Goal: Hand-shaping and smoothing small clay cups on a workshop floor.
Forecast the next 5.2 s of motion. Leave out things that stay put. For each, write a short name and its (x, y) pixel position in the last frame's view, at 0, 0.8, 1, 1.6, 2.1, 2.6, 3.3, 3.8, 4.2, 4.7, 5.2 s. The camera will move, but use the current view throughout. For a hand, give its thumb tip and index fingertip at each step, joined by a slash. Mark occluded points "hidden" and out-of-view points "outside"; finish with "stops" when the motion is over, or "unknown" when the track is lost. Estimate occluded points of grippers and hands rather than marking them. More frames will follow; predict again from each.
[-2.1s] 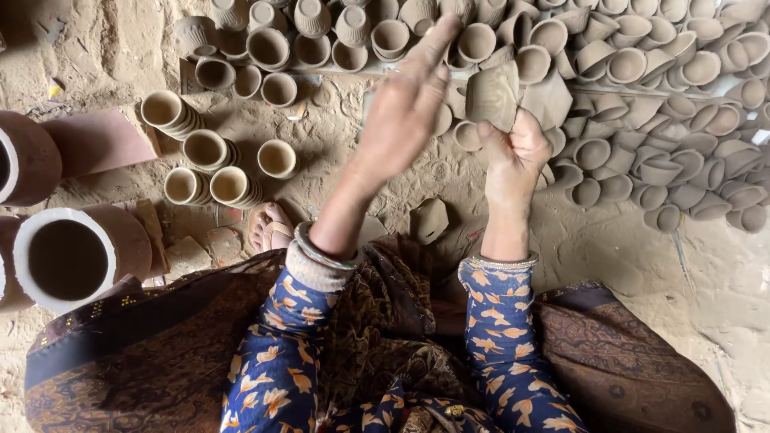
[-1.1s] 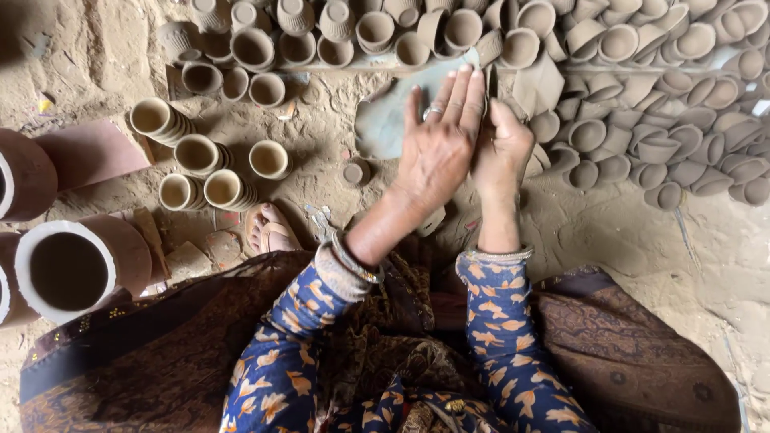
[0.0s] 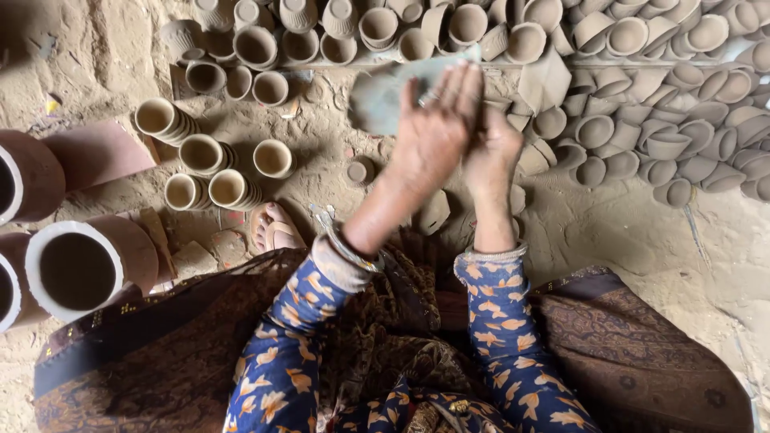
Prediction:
small ribbed clay cup: (486, 94) (470, 97) (462, 98) (477, 84) (467, 95) (466, 96) (465, 97) (470, 93) (477, 91) (455, 90) (495, 81)
blue-grey sandpaper sheet: (403, 93) (394, 86) (391, 90) (372, 84) (386, 80) (405, 92) (385, 71) (389, 79) (397, 80) (416, 38) (393, 92)
left hand: (453, 104)/(465, 55) (456, 105)/(461, 55) (432, 104)/(448, 58) (419, 87)/(443, 25) (440, 99)/(454, 46) (461, 109)/(466, 57) (439, 96)/(454, 54) (456, 93)/(456, 53) (463, 91)/(464, 51) (383, 80)/(413, 22) (444, 110)/(470, 38)
right hand: (461, 114)/(459, 103) (461, 115)/(452, 102) (455, 116)/(452, 108) (474, 116)/(479, 99) (459, 121)/(455, 113) (467, 108)/(465, 101) (453, 120)/(452, 110) (458, 120)/(453, 106) (465, 113)/(463, 95) (453, 122)/(454, 116) (480, 101)/(485, 81)

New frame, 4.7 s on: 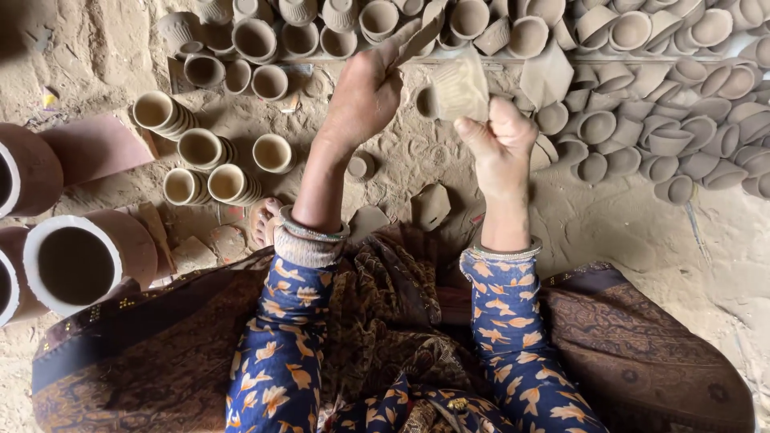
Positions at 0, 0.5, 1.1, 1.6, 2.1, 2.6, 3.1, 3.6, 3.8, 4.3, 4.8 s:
small ribbed clay cup: (460, 87) (500, 77) (478, 90) (488, 89) (497, 87) (487, 96) (474, 94) (450, 91) (467, 83) (506, 88) hidden
blue-grey sandpaper sheet: (421, 34) (397, 88) (398, 75) (411, 78) (418, 87) (412, 84) (391, 75) (421, 56) (384, 35) (411, 80) (418, 92)
left hand: (388, 76)/(418, 17) (448, 107)/(476, 33) (459, 94)/(465, 41) (464, 98)/(469, 48) (465, 110)/(477, 61) (458, 98)/(475, 52) (460, 94)/(469, 49) (395, 82)/(448, 44) (369, 63)/outside (457, 113)/(490, 47) (480, 116)/(483, 65)
right hand: (457, 119)/(459, 113) (485, 97)/(490, 77) (467, 108)/(467, 85) (469, 107)/(467, 88) (481, 99)/(478, 80) (473, 105)/(471, 90) (468, 110)/(463, 92) (450, 120)/(457, 99) (464, 116)/(468, 103) (490, 97)/(490, 78) (489, 97)/(485, 81)

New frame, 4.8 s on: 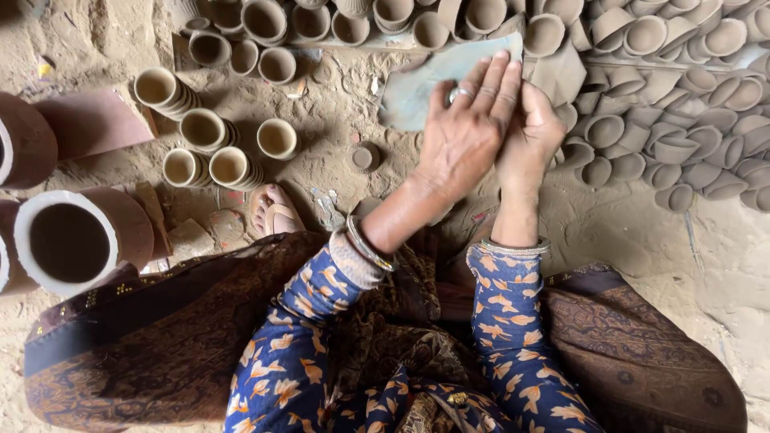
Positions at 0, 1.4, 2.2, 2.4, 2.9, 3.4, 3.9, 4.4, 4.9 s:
small ribbed clay cup: hidden (489, 87) (487, 87) (499, 77) (503, 84) (501, 85) (530, 107) (501, 92) (513, 95)
blue-grey sandpaper sheet: (438, 82) (447, 39) (408, 71) (419, 85) (416, 80) (407, 15) (456, 82) (422, 69) (432, 82)
left hand: (499, 111)/(509, 58) (440, 72)/(484, 10) (469, 92)/(477, 31) (477, 100)/(476, 45) (482, 100)/(493, 48) (396, 62)/outside (497, 120)/(530, 66) (478, 103)/(495, 48) (485, 106)/(498, 55)
right hand: (510, 93)/(508, 76) (488, 114)/(493, 94) (490, 115)/(482, 99) (488, 91)/(480, 76) (492, 100)/(487, 92) (501, 121)/(505, 99) (521, 101)/(521, 81) (487, 111)/(485, 94) (503, 104)/(495, 95)

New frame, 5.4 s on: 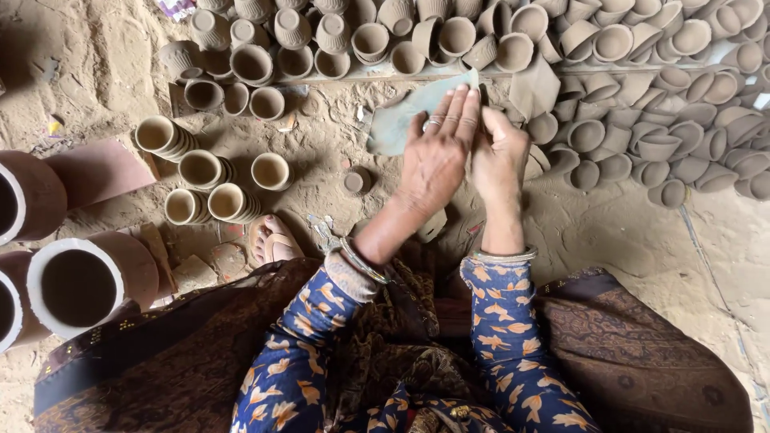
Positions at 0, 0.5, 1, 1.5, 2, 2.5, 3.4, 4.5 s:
small ribbed clay cup: (476, 109) (464, 108) (467, 96) (490, 95) (505, 89) (518, 95) (523, 124) hidden
blue-grey sandpaper sheet: (415, 112) (399, 98) (417, 100) (416, 69) (414, 71) (432, 87) (394, 77) (471, 145)
left hand: (458, 138)/(467, 89) (443, 112)/(453, 60) (400, 95)/(408, 86) (402, 81)/(414, 42) (400, 71)/(411, 36) (414, 74)/(428, 46) (367, 52)/(391, 22) (497, 187)/(525, 146)
right hand: (471, 119)/(466, 105) (453, 129)/(454, 113) (476, 128)/(478, 106) (491, 132)/(494, 116) (536, 101)/(517, 75) (540, 101)/(524, 77) (564, 109)/(499, 100) (490, 97)/(429, 99)

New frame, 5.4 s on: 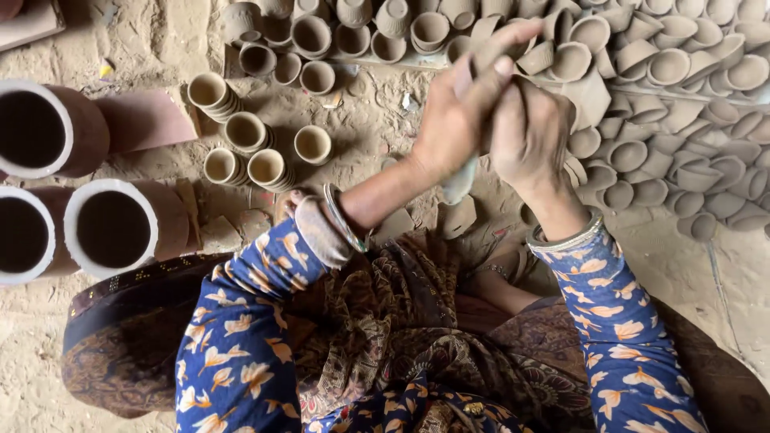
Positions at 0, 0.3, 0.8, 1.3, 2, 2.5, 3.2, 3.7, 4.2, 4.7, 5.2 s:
small ribbed clay cup: (491, 120) (487, 121) (479, 123) hidden hidden (470, 127) (459, 134) (469, 113) (555, 85) (547, 80) (509, 88)
blue-grey sandpaper sheet: (469, 126) (458, 174) (460, 133) (506, 127) (493, 141) (456, 114) (454, 99) (465, 93) (414, 65) (437, 83) (460, 118)
left hand: (519, 83)/(543, 39) (529, 68)/(532, 3) (486, 69)/(513, 33) (537, 168)/(575, 111) (540, 161)/(586, 115) (487, 40)/(500, 22) (481, 23)/(495, 12) (477, 34)/(499, 35) (408, 2)/(419, 23) (507, 141)/(536, 95) (505, 122)/(512, 87)
right hand: (503, 97)/(497, 110) (505, 89)/(486, 75) (493, 92)/(484, 109) (475, 129)/(477, 91) (491, 116)/(482, 90) (471, 110)/(475, 96) (455, 120)/(465, 102) (462, 114)/(458, 117) (586, 29)/(506, 97) (590, 37)/(557, 56) (553, 56)/(517, 53)

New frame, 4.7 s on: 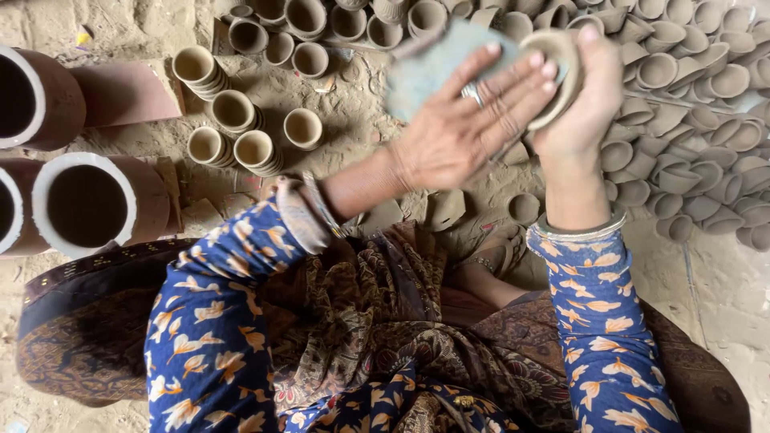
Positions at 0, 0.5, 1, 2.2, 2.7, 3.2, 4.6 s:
small ribbed clay cup: (553, 78) (516, 84) (515, 95) (499, 103) (539, 83) (514, 89) (507, 97)
blue-grey sandpaper sheet: (443, 75) (466, 112) (455, 109) (430, 96) (494, 97) (493, 114) (436, 73)
left hand: (511, 139)/(545, 92) (512, 118)/(521, 83) (489, 144)/(511, 93) (466, 149)/(501, 124) (527, 134)/(541, 97) (515, 139)/(534, 91) (467, 128)/(511, 98)
right hand: (600, 36)/(564, 54) (564, 54)/(525, 48) (548, 59)/(515, 60) (512, 64)/(492, 77) (590, 56)/(543, 42) (552, 49)/(517, 49) (529, 50)/(499, 73)

